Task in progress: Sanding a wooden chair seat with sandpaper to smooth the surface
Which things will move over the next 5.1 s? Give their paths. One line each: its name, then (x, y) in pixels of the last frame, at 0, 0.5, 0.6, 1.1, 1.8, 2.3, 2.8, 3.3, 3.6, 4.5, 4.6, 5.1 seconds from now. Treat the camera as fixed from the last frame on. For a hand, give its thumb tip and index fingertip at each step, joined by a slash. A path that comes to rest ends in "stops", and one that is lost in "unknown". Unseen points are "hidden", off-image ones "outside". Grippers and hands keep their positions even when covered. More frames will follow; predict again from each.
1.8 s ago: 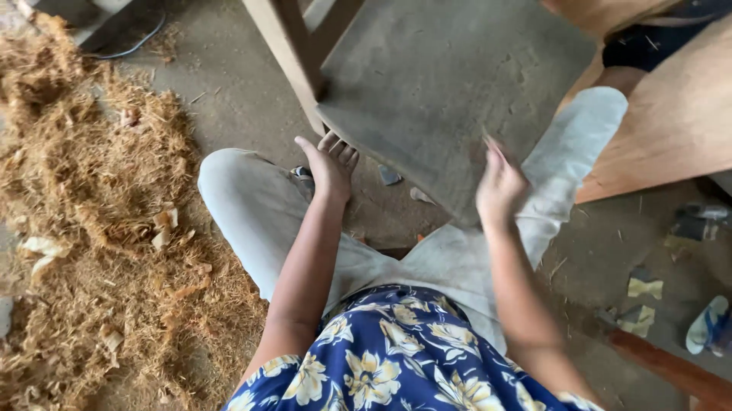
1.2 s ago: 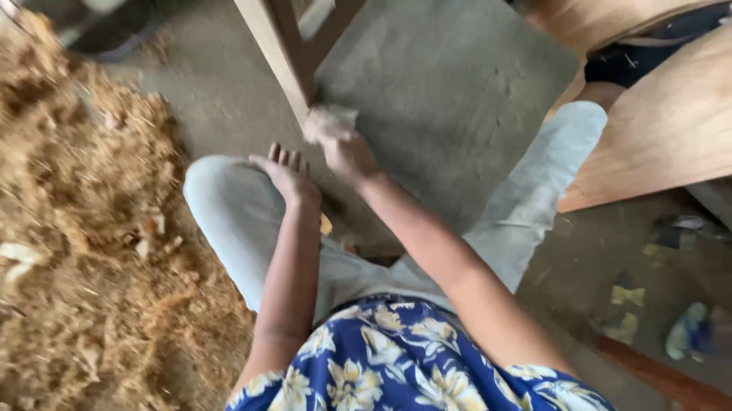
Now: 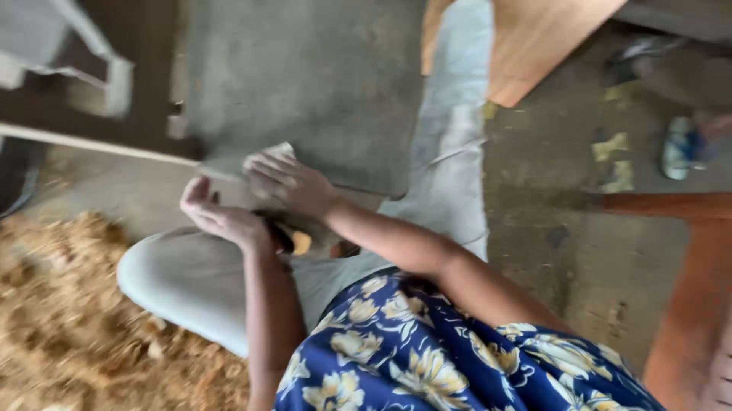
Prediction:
small folded piece of sandpaper: (272, 161) (385, 143) (384, 111) (396, 62) (412, 12) outside (422, 147) (418, 32) (422, 152) hidden hidden hidden
left hand: (186, 203)/(201, 179) (235, 167)/(254, 147) (233, 171)/(253, 151) (242, 161)/(251, 151) (342, 160)/(349, 158) (292, 158)/(283, 149) (293, 150)/(282, 143) (297, 148)/(287, 142) (296, 148)/(287, 140) (92, 153)/(39, 165) (74, 135)/(15, 152) (91, 124)/(2, 155)
right hand: (265, 185)/(249, 170) (377, 158)/(356, 140) (376, 119)/(357, 105) (384, 66)/(386, 55) (380, 157)/(391, 127) outside (416, 135)/(412, 134) (413, 32)/(410, 25) (393, 177)/(415, 135) (357, 58)/(343, 39) (351, 24)/(343, 10) (325, 74)/(323, 67)

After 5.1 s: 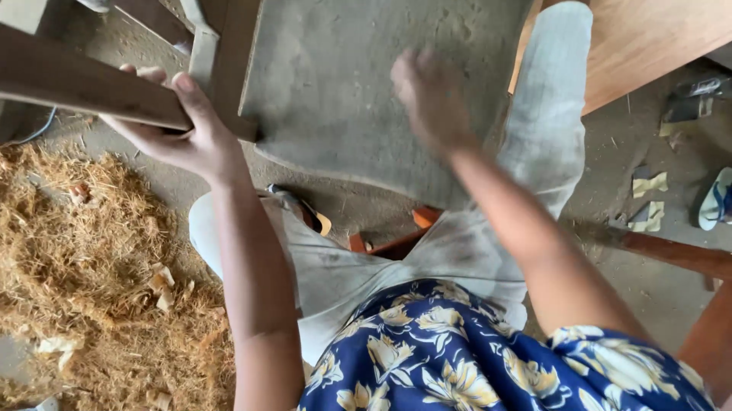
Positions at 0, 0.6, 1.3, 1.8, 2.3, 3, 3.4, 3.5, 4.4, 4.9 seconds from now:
left hand: (181, 75)/(92, 88) (192, 94)/(78, 105) (171, 102)/(103, 125) (177, 99)/(97, 133) (179, 106)/(110, 138) (184, 120)/(127, 122) (196, 122)/(124, 135) (199, 126)/(121, 139) (188, 121)/(138, 121) (186, 126)/(115, 141)
right hand: (412, 76)/(405, 68) (429, 55)/(411, 40) (452, 6)/outside (371, 39)/(360, 42) (311, 44)/(281, 12) (283, 5)/outside (294, 39)/(279, 20) (299, 13)/outside (288, 21)/outside outside

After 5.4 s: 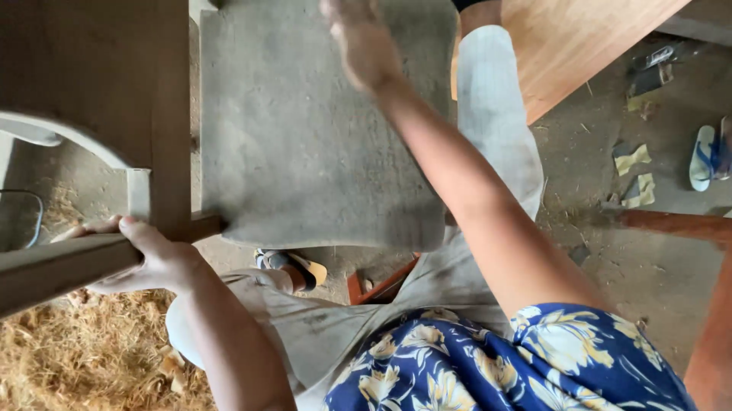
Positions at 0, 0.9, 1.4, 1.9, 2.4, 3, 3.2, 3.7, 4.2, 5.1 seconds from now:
small folded piece of sandpaper: hidden hidden hidden hidden (492, 139) (424, 20) (425, 61) (427, 159) (429, 253) (415, 225)
left hand: (116, 214)/(54, 242) (101, 198)/(43, 214) (212, 183)/(170, 175) unknown
right hand: (334, 35)/(317, 8) (384, 178)/(369, 160) (426, 66)/(410, 60) (475, 228)/(457, 213) (476, 157)/(479, 135) (416, 26)/(410, 13) (394, 196)/(379, 171) (418, 68)/(420, 41) (425, 263)/(411, 242) (406, 240)/(400, 220)

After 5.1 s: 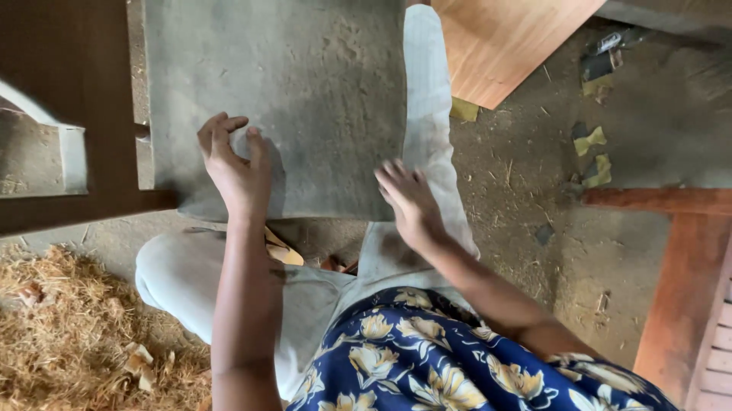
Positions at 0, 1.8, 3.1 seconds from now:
small folded piece of sandpaper: (395, 174) (517, 151) (420, 134)
left hand: (252, 132)/(245, 124) (397, 122)/(385, 125) (221, 246)/(223, 246)
right hand: (388, 190)/(379, 168) (539, 154)/(530, 137) (442, 134)/(436, 115)

